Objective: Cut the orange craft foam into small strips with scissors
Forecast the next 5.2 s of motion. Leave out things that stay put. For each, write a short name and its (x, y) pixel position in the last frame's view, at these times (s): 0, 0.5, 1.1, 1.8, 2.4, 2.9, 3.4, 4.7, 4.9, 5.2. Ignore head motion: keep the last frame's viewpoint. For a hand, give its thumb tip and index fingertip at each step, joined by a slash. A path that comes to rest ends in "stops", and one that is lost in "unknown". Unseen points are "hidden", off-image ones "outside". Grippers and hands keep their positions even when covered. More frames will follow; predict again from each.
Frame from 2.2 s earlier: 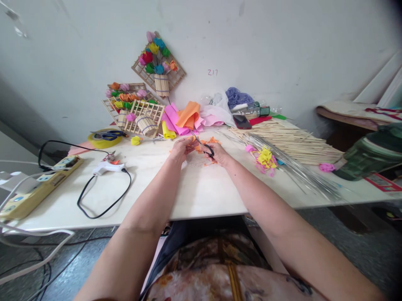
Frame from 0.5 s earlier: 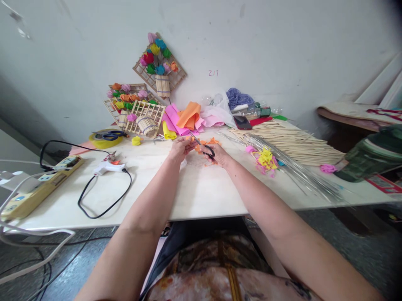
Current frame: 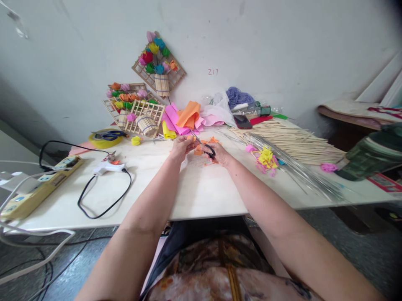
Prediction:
black-handled scissors: (205, 146) (207, 147) (207, 147) (206, 146) (210, 140) (207, 143) stops
right hand: (198, 145)/(201, 151) (199, 146)/(203, 151) (199, 145)/(201, 151) (199, 145)/(201, 150) (203, 144)/(206, 142) (202, 143)/(205, 147) stops

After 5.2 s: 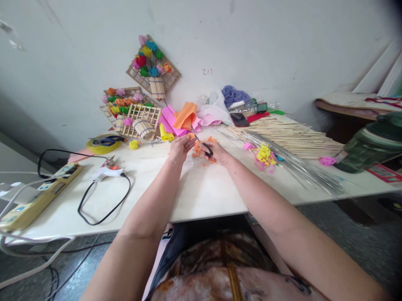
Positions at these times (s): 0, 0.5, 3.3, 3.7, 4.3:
black-handled scissors: (202, 144) (202, 143) hidden (214, 135) (212, 138)
left hand: (191, 136)/(188, 135) (190, 136)/(188, 136) (195, 151)/(195, 149) (195, 151)/(198, 152) (196, 142)/(195, 144)

